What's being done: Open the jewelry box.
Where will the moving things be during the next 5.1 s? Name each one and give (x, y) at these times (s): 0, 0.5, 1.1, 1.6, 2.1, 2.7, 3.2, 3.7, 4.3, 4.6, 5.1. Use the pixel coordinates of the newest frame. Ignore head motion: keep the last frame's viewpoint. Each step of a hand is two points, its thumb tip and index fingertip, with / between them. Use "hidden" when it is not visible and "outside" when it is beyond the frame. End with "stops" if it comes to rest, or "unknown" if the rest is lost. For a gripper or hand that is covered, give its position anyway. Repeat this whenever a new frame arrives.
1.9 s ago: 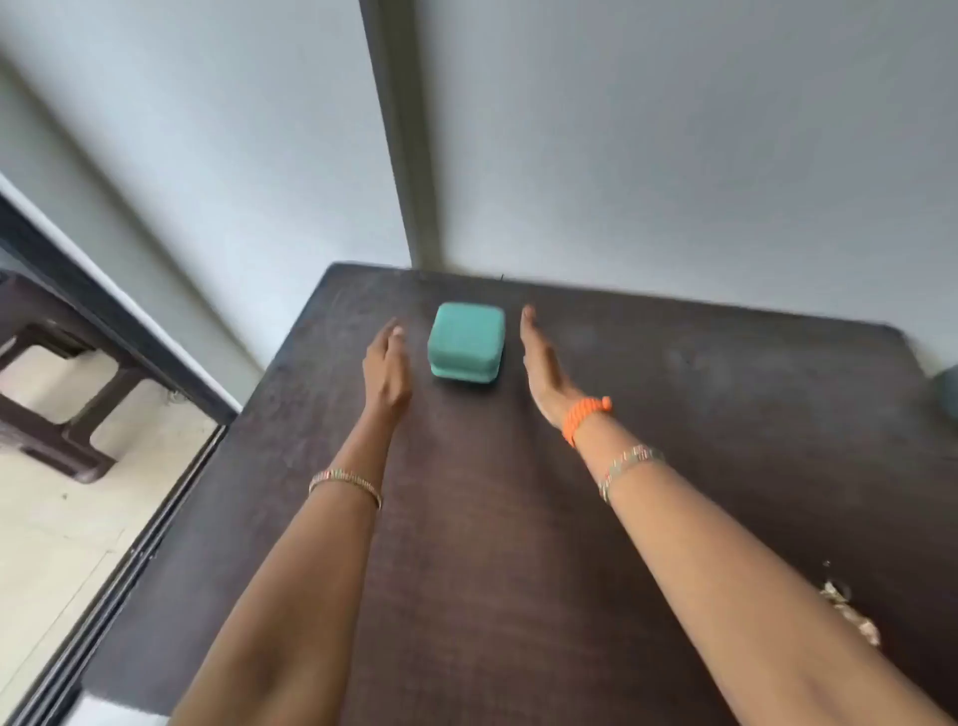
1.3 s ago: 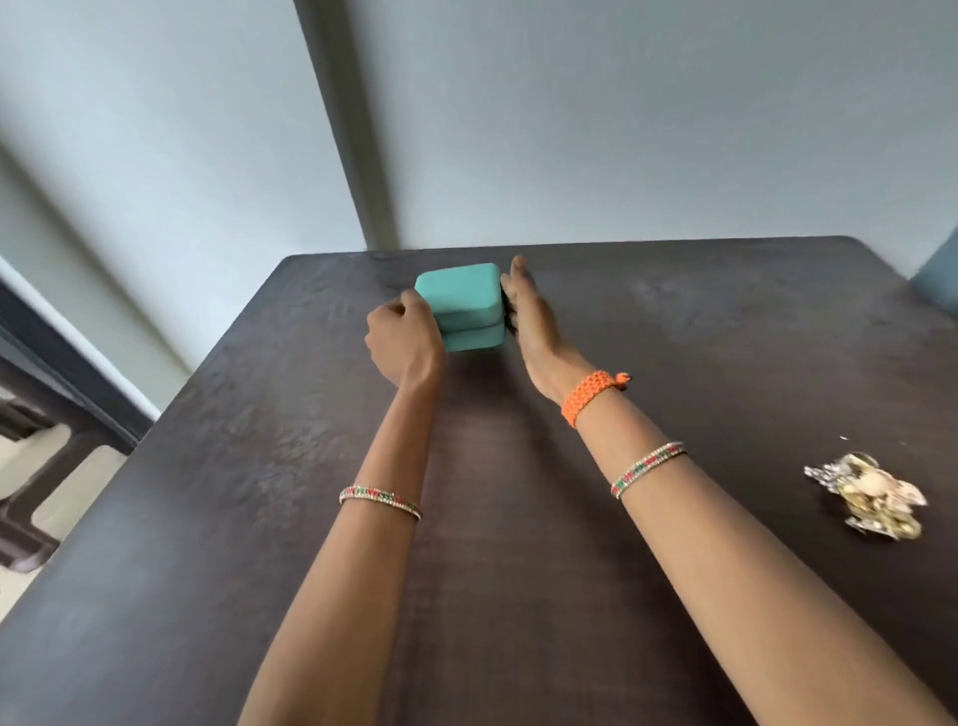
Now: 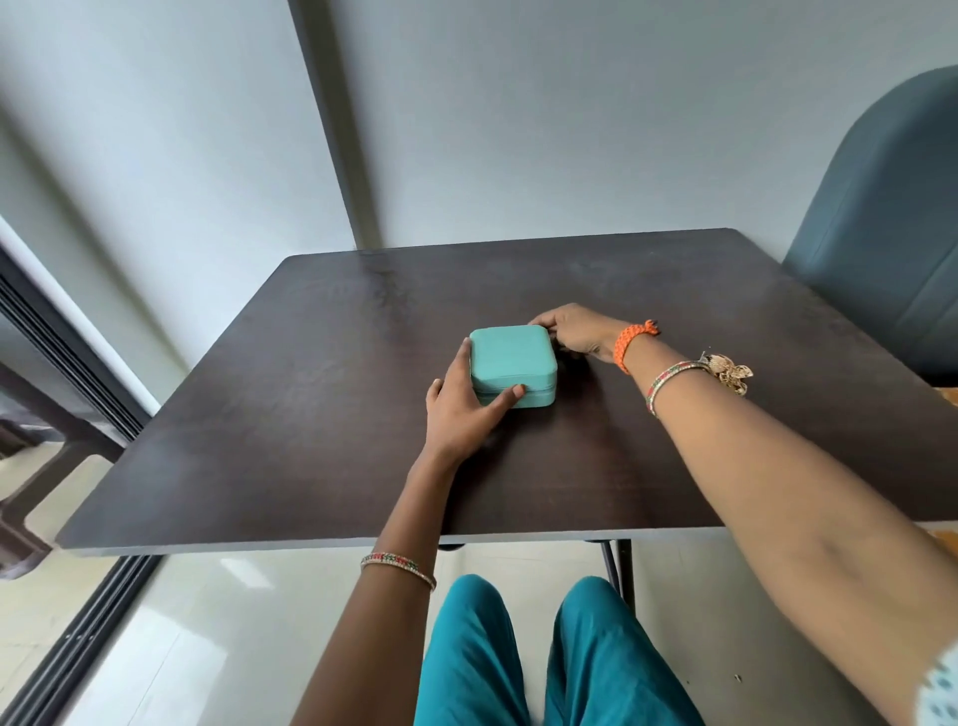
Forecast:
left hand: (520, 384)/(466, 336) (517, 383)/(469, 334) (515, 381)/(484, 341) (514, 386)/(486, 347) (523, 392)/(497, 349) (517, 388)/(493, 354) (512, 385)/(492, 354) (512, 381)/(492, 352) (501, 383)/(493, 351) (493, 389)/(481, 372) (505, 401)/(482, 419)
right hand: (562, 339)/(525, 341) (560, 339)/(536, 346) (544, 336)/(544, 346) (537, 338)/(534, 341) (562, 348)/(543, 350) (554, 334)/(540, 330) (555, 332)/(552, 318) (581, 377)/(589, 357) (520, 397)/(528, 396) (549, 372)/(545, 356) (523, 365)/(510, 352)

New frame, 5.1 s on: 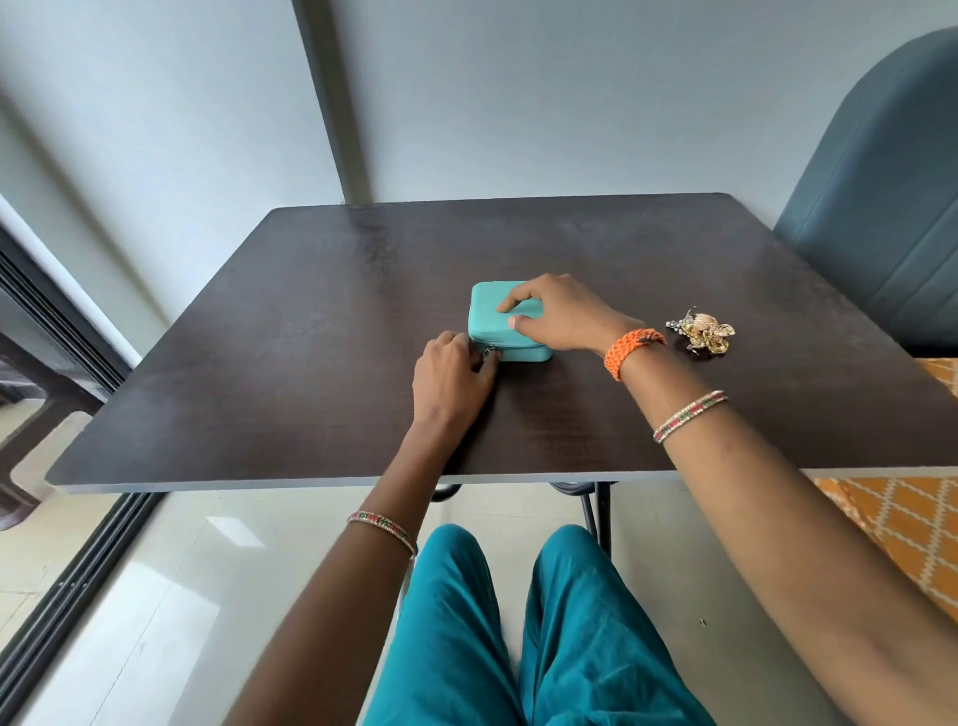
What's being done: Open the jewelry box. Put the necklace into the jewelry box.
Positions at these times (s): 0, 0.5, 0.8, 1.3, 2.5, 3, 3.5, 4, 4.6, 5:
left hand: (493, 353)/(470, 370) (447, 330)/(442, 339) (449, 298)/(457, 301) (471, 300)/(479, 285) (493, 322)/(470, 287) (480, 322)/(482, 306) (477, 319)/(483, 311) (475, 319)/(482, 309) (472, 322)/(483, 310) (460, 310)/(469, 302)
right hand: (512, 317)/(499, 305) (511, 317)/(499, 305) (513, 322)/(499, 308) (520, 339)/(498, 308) (523, 244)/(519, 233) (535, 227)/(531, 243) (526, 264)/(539, 237) (517, 312)/(510, 315) (516, 308)/(516, 307) (517, 265)/(522, 275)

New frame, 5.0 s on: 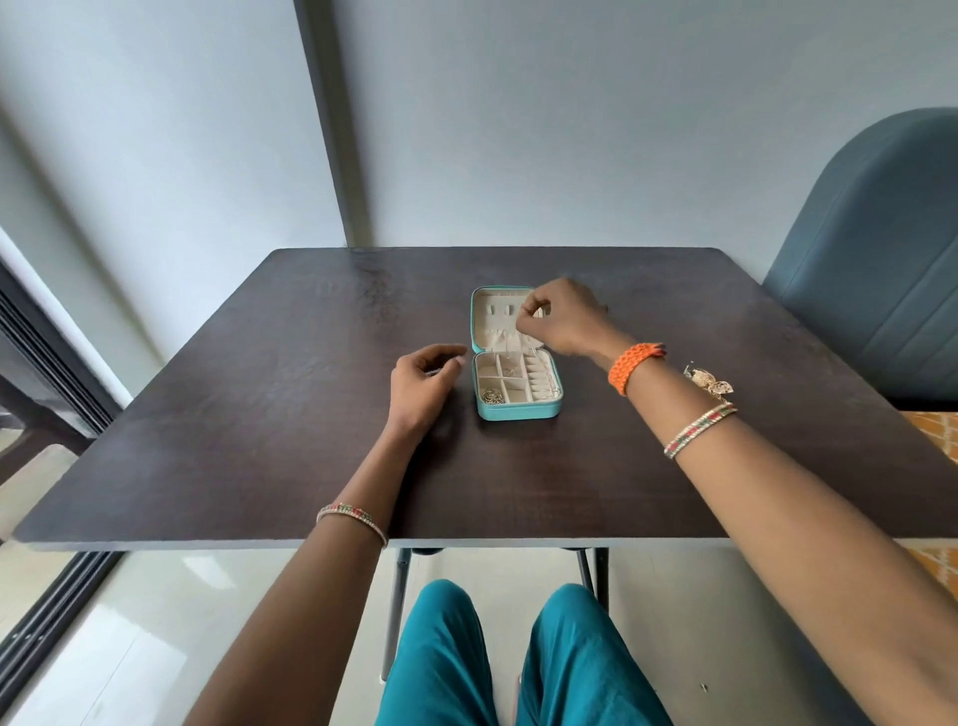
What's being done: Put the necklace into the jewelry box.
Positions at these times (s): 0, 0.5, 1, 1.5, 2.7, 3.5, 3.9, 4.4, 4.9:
thin chain necklace: (521, 338) (504, 292) (539, 264) (536, 287) (468, 338) (489, 337) (504, 347) (501, 341) (503, 333)
left hand: (460, 361)/(470, 354) (532, 310)/(536, 330) (484, 306)/(494, 324) (472, 289)/(487, 295) (448, 283)/(466, 292) (438, 283)/(441, 305) (518, 308)/(524, 312) (490, 293)/(501, 304) (482, 277)/(498, 291)
right hand: (519, 319)/(524, 330) (524, 257)/(524, 269) (597, 209)/(585, 223) (585, 257)/(579, 261) (492, 304)/(504, 328) (513, 290)/(511, 293) (523, 289)/(519, 298) (529, 275)/(536, 275) (511, 287)/(512, 277)

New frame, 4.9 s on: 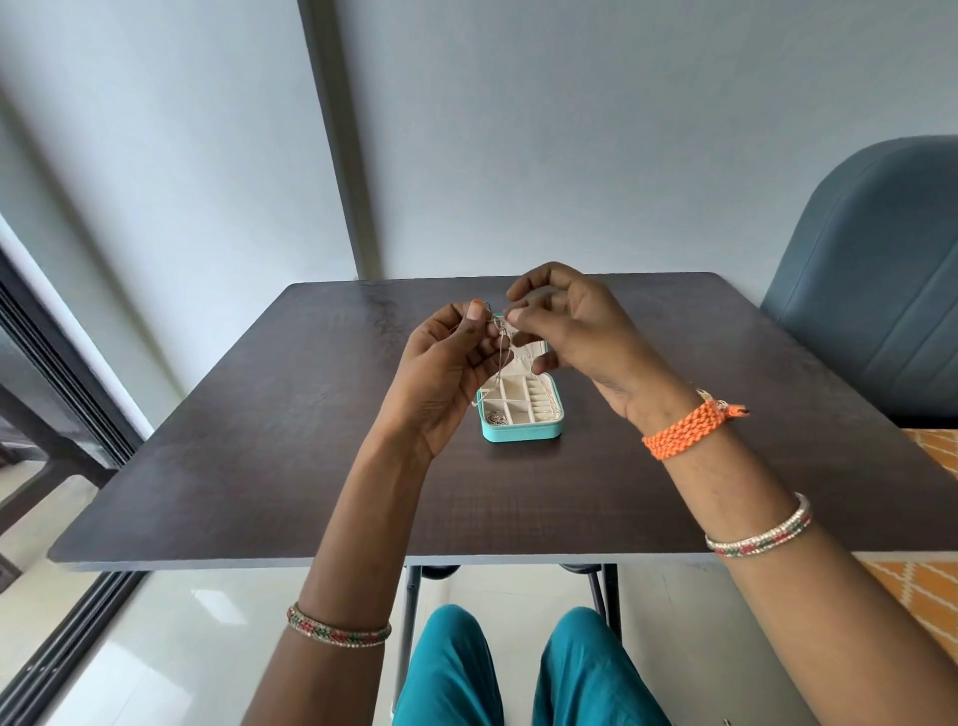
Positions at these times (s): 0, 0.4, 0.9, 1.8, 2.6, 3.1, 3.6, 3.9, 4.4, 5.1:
thin chain necklace: (501, 356) (499, 375) (495, 378) (506, 317) (624, 373) (649, 415) (628, 411) (618, 416) (629, 415) (614, 411)
left hand: (481, 306)/(496, 318) (491, 316)/(494, 317) (488, 327)/(466, 304) (419, 357)/(397, 343) (583, 414)/(599, 416) (601, 455)/(605, 462) (610, 461)/(583, 427) (587, 438)/(589, 423) (625, 479)/(622, 485) (637, 486)/(645, 479)
right hand: (508, 314)/(508, 306) (495, 315)/(499, 326) (498, 317)/(498, 326) (630, 285)/(629, 301) (635, 298)/(622, 303) (634, 364)/(628, 368) (602, 378)/(596, 379) (601, 382)/(597, 374) (598, 370)/(614, 373) (601, 346)/(622, 369)

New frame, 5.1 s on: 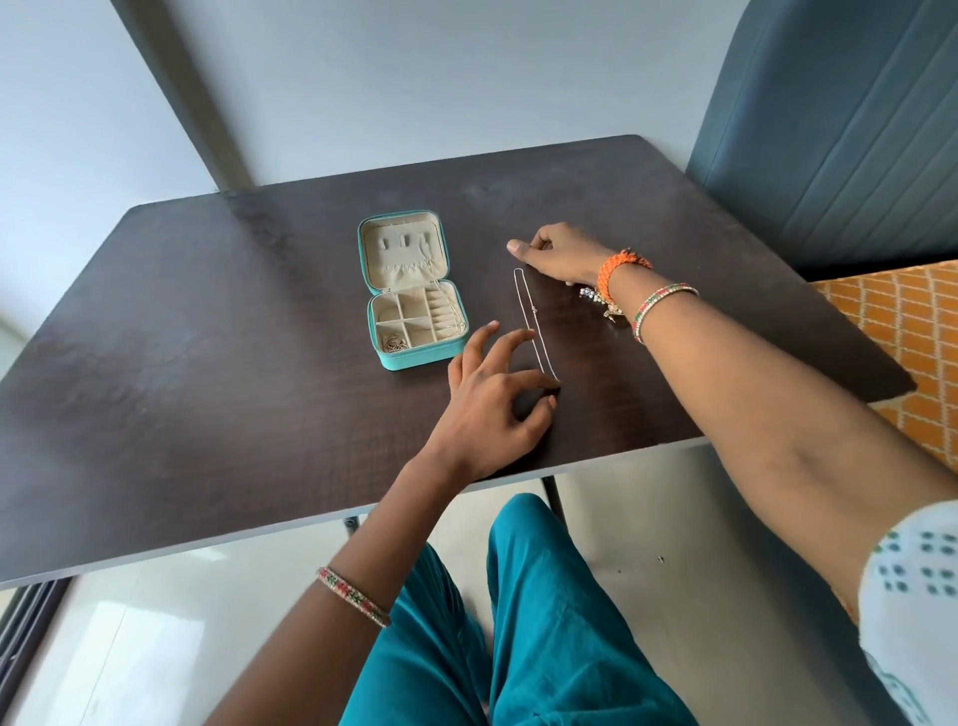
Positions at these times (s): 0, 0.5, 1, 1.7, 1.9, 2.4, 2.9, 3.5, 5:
teal jewelry box: (412, 296) (412, 296) (412, 296) (412, 296) (412, 296) (385, 324) (287, 368) (104, 481) (104, 481)
beaded chain necklace with pendant: (392, 341) (392, 341) (391, 340) (389, 339) (389, 338) (374, 345) (304, 388) (266, 347) (339, 321)
left hand: (550, 396)/(560, 385) (450, 340)/(468, 351) (369, 336)/(364, 321) (355, 342)/(377, 330) (366, 343)/(381, 329) (363, 379)/(361, 373) (299, 425)/(299, 417) (244, 288)/(262, 298) (261, 263)/(276, 271)
right hand: (507, 240)/(535, 264) (471, 245)/(458, 253) (385, 332)/(397, 311) (389, 321)/(391, 309) (389, 323)/(395, 324) (388, 309)/(393, 313) (316, 341)/(313, 352) (225, 230)/(242, 241) (286, 256)/(274, 271)

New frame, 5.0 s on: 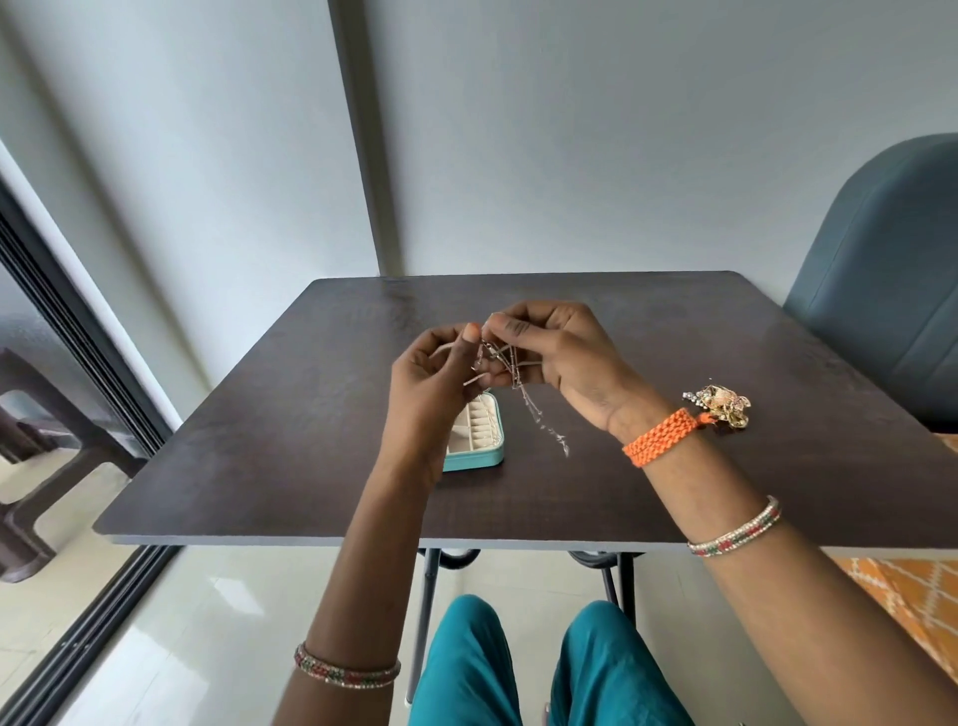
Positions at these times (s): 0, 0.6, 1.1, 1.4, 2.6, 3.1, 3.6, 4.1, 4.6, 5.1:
beaded chain necklace with pendant: (516, 377) (514, 382) (512, 382) (512, 389) (526, 422) (533, 423) (539, 432) (530, 435) (532, 450) (526, 472)
left hand: (472, 330)/(481, 336) (492, 359)/(491, 366) (445, 354)/(463, 361) (418, 343)/(408, 349) (517, 320)/(524, 294) (490, 317)/(506, 294) (530, 303)/(526, 303) (533, 306)/(540, 322) (533, 322)/(551, 338) (523, 343)/(540, 346)
right hand: (493, 327)/(482, 336) (501, 341)/(492, 342) (538, 344)/(530, 334) (559, 350)/(550, 345) (541, 312)/(517, 333) (539, 323)/(526, 316) (541, 313)/(537, 302) (545, 312)/(541, 301) (548, 323)/(556, 328) (537, 347)/(544, 344)

